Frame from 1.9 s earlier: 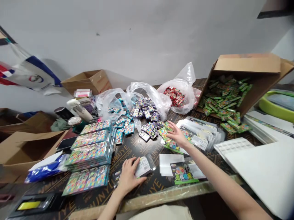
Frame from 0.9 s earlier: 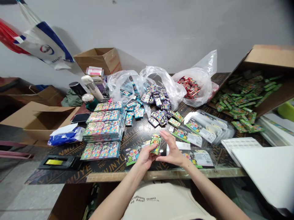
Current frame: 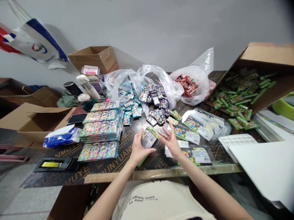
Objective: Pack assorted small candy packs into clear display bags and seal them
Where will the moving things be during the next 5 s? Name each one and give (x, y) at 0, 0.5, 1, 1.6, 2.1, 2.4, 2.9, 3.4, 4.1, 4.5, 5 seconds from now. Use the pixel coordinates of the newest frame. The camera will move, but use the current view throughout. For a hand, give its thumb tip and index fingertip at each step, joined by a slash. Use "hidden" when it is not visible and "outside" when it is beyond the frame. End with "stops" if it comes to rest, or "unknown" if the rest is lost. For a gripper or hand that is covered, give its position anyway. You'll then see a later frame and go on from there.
clear display bag with printed card: (147, 144) (153, 151) (154, 151) (157, 152) (157, 151) (156, 151) (155, 152) (155, 153) (146, 145) (138, 145) (154, 148)
left hand: (153, 148)/(144, 130) (147, 134)/(149, 136) (152, 135)/(151, 134) (153, 139)/(153, 140) (149, 138)/(158, 136) (150, 137)/(155, 135) (151, 138)/(151, 141) (155, 138)/(151, 141) (142, 151)/(150, 137) (147, 161)/(153, 151) (149, 138)/(151, 132)
right hand: (161, 138)/(167, 123) (161, 130)/(163, 124) (160, 133)/(158, 132) (162, 140)/(159, 137) (184, 139)/(183, 139) (183, 142)/(181, 144) (160, 131)/(162, 132) (152, 134)/(156, 136) (187, 136)/(186, 134) (186, 141)/(184, 143) (179, 133)/(180, 126)

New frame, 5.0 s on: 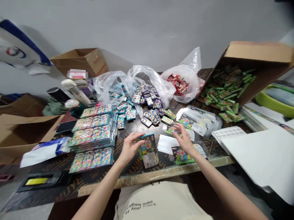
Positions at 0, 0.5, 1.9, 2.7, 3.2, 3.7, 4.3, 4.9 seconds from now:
clear display bag with printed card: (148, 151) (147, 156) (134, 155) hidden hidden hidden hidden hidden
clear display bag with printed card: (180, 133) (180, 133) (180, 133) (171, 123) (133, 161) (136, 165) (141, 156) (142, 146)
left hand: (144, 141)/(145, 134) (146, 143)/(148, 141) (129, 159)/(129, 151) (119, 155)/(116, 145) (138, 147)/(148, 144) (145, 157)/(150, 153) (140, 146)/(139, 155) (142, 150)/(144, 145)
right hand: (173, 132)/(174, 125) (154, 139)/(154, 129) (163, 131)/(163, 125) (179, 128)/(173, 124) (147, 142)/(147, 131) (146, 159)/(143, 147) (143, 141)/(145, 141) (148, 145)/(145, 139)

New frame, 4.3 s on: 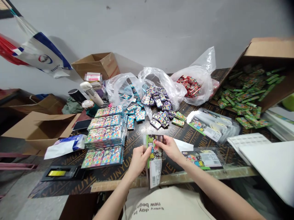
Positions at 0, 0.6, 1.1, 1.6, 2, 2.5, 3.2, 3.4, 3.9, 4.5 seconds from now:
clear display bag with printed card: (155, 159) (156, 149) (158, 159) (160, 162) (162, 162) (148, 157) (135, 150) (135, 150) (135, 150) (145, 149)
blue candy pack: (131, 123) (131, 123) (131, 123) (131, 123) (131, 123) (131, 123) (128, 123) (131, 135) (147, 148) (163, 138)
left hand: (152, 148)/(150, 157) (154, 152)/(155, 147) (151, 145)/(155, 145) (159, 155)/(160, 151) (159, 153)/(161, 151) (137, 146)/(137, 144) (134, 158)/(134, 156) (132, 147)/(133, 143) (149, 143)/(145, 136) (150, 157)/(149, 136)
right hand: (155, 143)/(156, 143) (160, 148)/(156, 141) (164, 140)/(162, 137) (168, 149)/(164, 145) (168, 149)/(164, 149) (160, 162)/(156, 157) (131, 131)/(127, 119) (136, 143)/(133, 125) (155, 165)/(150, 137) (167, 144)/(163, 131)

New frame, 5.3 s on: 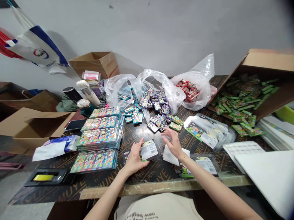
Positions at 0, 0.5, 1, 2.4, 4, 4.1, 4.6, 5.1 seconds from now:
clear display bag with printed card: (143, 152) (141, 160) (141, 160) (143, 164) hidden hidden hidden hidden
purple candy pack: (162, 127) (155, 145) (155, 150) (164, 153) hidden hidden hidden hidden
left hand: (147, 161)/(143, 138) (145, 144)/(150, 145) (152, 149)/(150, 148) (147, 156)/(147, 137) unknown
right hand: (163, 138)/(163, 129) (161, 140)/(157, 139) (159, 165)/(158, 139) (166, 162)/(160, 145) (187, 93)/(191, 88) (189, 91)/(192, 88) (190, 94)/(192, 89) (181, 113)/(179, 105)

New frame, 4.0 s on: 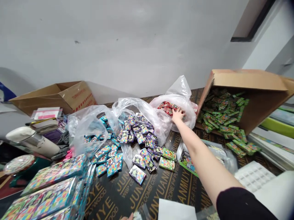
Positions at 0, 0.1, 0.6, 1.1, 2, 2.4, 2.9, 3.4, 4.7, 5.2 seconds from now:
red candy pack: hidden hidden hidden (166, 141) outside outside outside outside hidden hidden
right hand: (172, 116)/(173, 109) (173, 113)/(174, 110) (175, 117)/(175, 111) (171, 146)/(166, 136) outside outside outside outside (227, 146)/(239, 136) (232, 149)/(236, 138)

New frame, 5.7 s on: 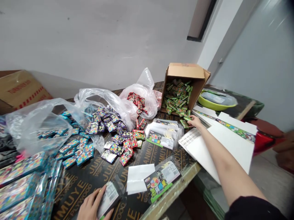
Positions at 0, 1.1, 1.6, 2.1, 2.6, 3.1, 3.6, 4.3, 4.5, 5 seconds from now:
clear display bag with printed card: hidden outside outside outside outside (94, 219) (94, 212) (102, 212) (104, 208) (115, 213)
green candy pack: (187, 119) (138, 160) (113, 215) (109, 206) (104, 209) (117, 200) (117, 206) (115, 204) (110, 202) hidden
right hand: (186, 122)/(187, 117) (146, 163)/(143, 152) outside/(112, 184) outside/(98, 193) (110, 206)/(106, 193) (119, 215)/(112, 189) outside/(113, 182) outside/(107, 189) (115, 219)/(108, 181) (102, 186)/(108, 171)

